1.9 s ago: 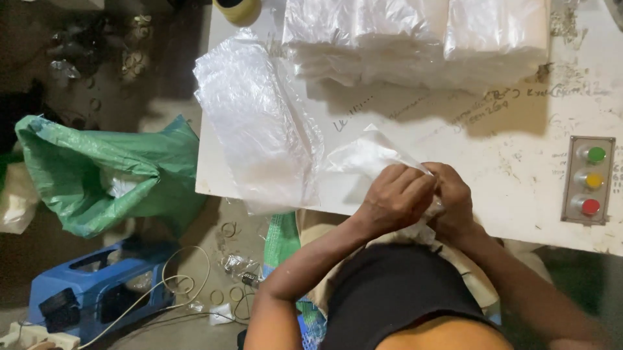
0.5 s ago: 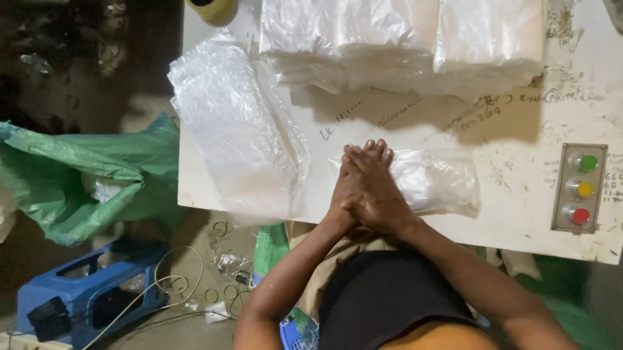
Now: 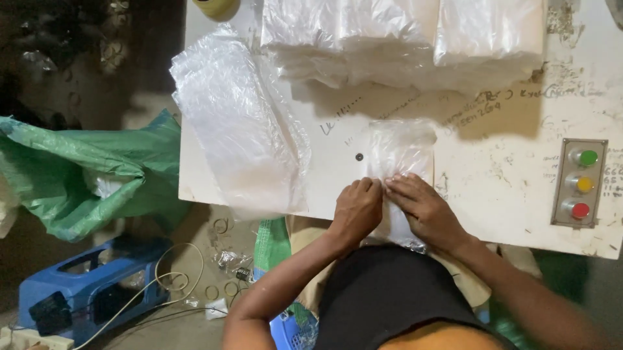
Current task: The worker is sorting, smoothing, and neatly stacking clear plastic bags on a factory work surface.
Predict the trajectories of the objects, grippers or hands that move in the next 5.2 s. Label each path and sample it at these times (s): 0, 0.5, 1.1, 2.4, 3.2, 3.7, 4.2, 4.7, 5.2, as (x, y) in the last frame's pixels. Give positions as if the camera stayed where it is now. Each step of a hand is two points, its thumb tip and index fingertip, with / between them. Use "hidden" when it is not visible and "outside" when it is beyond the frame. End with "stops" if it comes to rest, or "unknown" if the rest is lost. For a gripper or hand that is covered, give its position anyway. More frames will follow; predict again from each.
folded packet of clear plastic bags: (401, 185) (399, 211) (398, 224) (375, 166) (455, 149) (489, 11) stops
left hand: (383, 188)/(379, 175) (397, 185)/(386, 167) (399, 207)/(392, 206) (406, 185)/(403, 184) (406, 221)/(380, 163) (264, 118)/(249, 96) outside/(246, 16) outside outside
right hand: (395, 199)/(391, 187) (419, 180)/(417, 163) (419, 201)/(421, 204) (527, 109)/(528, 118) (466, 166)/(462, 129) outside (565, 36)/(583, 52) outside outside

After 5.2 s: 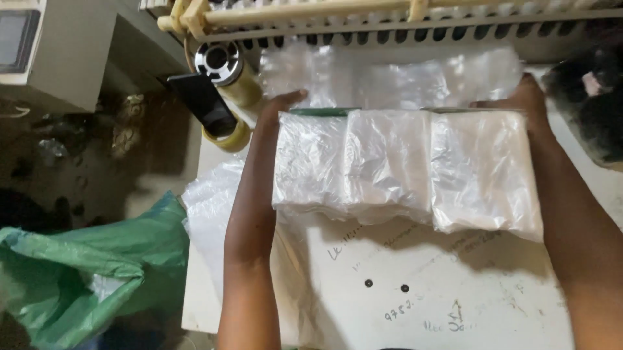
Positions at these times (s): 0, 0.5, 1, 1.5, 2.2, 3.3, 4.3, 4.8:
bundle of clear plastic bags: (316, 78) (194, 177) (403, 303) (418, 258) (410, 283) (414, 320) (478, 307) (430, 315)
bundle of clear plastic bags: (453, 83) (566, 167) (560, 239) stops
single clear plastic bag: hidden hidden hidden hidden hidden (238, 277) (411, 300) (400, 305)
left hand: (303, 89)/(301, 90) (215, 189)/(154, 189) (364, 263)/(376, 256) (404, 280)/(386, 283) (386, 283)/(372, 258) (268, 302)/(267, 301) (388, 275)/(387, 275) (384, 294)/(393, 275)
right hand: (474, 106)/(504, 90) (562, 202)/(564, 171) (471, 276)/(415, 256) (424, 257)/(429, 246) (420, 330)/(437, 283) (444, 348)/(419, 299) (495, 335)/(486, 295) (445, 331)/(427, 302)

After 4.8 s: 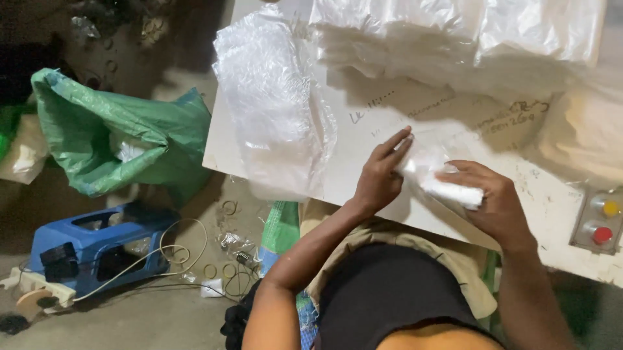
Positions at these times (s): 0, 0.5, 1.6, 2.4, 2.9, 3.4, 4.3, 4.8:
bundle of clear plastic bags: (446, 180) (458, 135) (412, 147) (404, 150) (404, 151) (392, 145) (392, 145) (411, 158)
bundle of clear plastic bags: (587, 122) (587, 122) (587, 122) outside (595, 200) (451, 267) (382, 170) (380, 144)
single clear plastic bag: (421, 160) (454, 129) (425, 149) (422, 157) (426, 157) (422, 149) stops
left hand: (401, 167)/(416, 147) (464, 205)/(466, 201) (385, 146)/(387, 116) (363, 156)/(363, 142) (517, 219)/(500, 156) (405, 246)/(404, 256) (372, 169)/(366, 154) (389, 149)/(393, 115)
right hand: (456, 199)/(446, 170) (482, 155)/(467, 152) (379, 145)/(368, 118) outside (562, 252)/(620, 213) (456, 274)/(398, 236) (416, 186)/(418, 165) (341, 168)/(337, 133)

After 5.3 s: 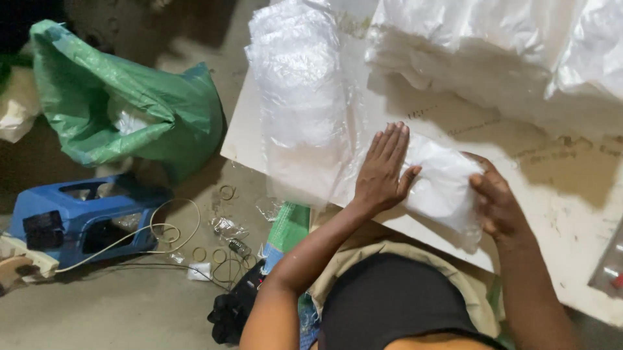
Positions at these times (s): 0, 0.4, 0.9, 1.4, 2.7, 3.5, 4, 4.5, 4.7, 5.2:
bundle of clear plastic bags: (438, 190) (413, 209) (462, 219) (513, 232) hidden hidden hidden hidden hidden hidden
bundle of clear plastic bags: (438, 182) (419, 198) (486, 216) (566, 241) (528, 176) (553, 164) (481, 185) (490, 159) (478, 166) (472, 204)
single clear plastic bag: hidden hidden (362, 136) (463, 184) (485, 159) (505, 159) (470, 190) (486, 169) (460, 177) (454, 195)
left hand: (421, 166)/(405, 126) (378, 181)/(366, 178) (402, 172)/(402, 172) (426, 165)/(455, 178) (486, 201)/(489, 196) (516, 295)/(514, 284) (449, 232)/(456, 191) (438, 186)/(450, 149) (439, 182)/(449, 154) (451, 189)/(450, 173)
right hand: (460, 177)/(461, 165) (428, 216)/(429, 187) (482, 222)/(489, 203) (524, 261)/(537, 234) (489, 201)/(499, 189) (493, 175)/(481, 182) (543, 187)/(538, 173) (395, 188)/(423, 135) (461, 168)/(492, 132) (465, 184)/(466, 172)

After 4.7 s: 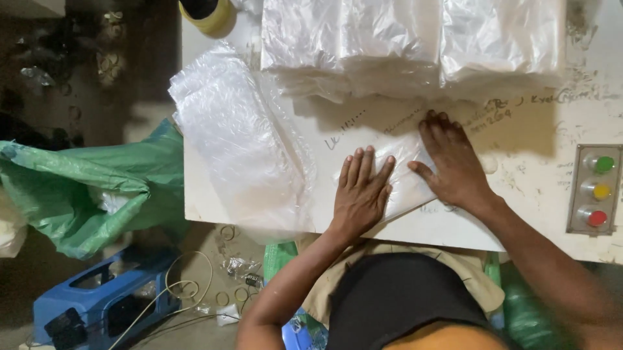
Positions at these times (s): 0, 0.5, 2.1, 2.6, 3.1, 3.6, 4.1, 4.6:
bundle of clear plastic bags: (401, 177) (412, 205) (367, 186) (389, 176) (427, 205) (284, 46) (286, 11) (289, 26)
single clear plastic bag: (409, 175) (413, 191) hidden hidden hidden hidden hidden hidden
left hand: (391, 186)/(392, 157) (408, 186)/(403, 170) (386, 210)/(382, 206) (417, 196)/(422, 203) (429, 250)/(417, 234) (275, 61)/(250, 33) outside outside
right hand: (407, 166)/(424, 124) (419, 178)/(417, 165) outside (479, 157)/(473, 163) (459, 206)/(426, 213) (413, 121)/(416, 78) (431, 15)/outside outside

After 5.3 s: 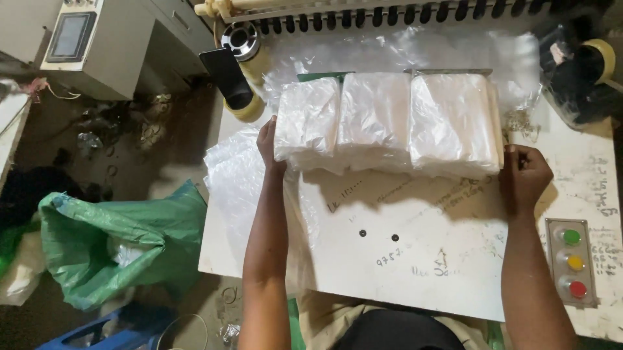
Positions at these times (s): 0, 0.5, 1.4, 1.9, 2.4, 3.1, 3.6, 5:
bundle of clear plastic bags: (331, 54) (331, 54) (293, 59) (285, 229) (395, 249) (396, 241) (393, 213) (495, 237)
bundle of clear plastic bags: (472, 53) (472, 53) (496, 45) (542, 168) (533, 191) stops
left hand: (272, 117)/(281, 119) (248, 90)/(287, 102) (284, 78)/(265, 72) (281, 235)/(272, 207) (347, 228)/(362, 235) (372, 261)/(372, 252) (363, 226)/(336, 213) (360, 237)/(363, 252)
right hand: (512, 147)/(508, 148) (555, 76)/(546, 95) (509, 70)/(533, 51) (482, 251)/(492, 186) (460, 224)/(417, 233) (421, 269)/(418, 254) (403, 254)/(397, 223) (481, 249)/(492, 237)

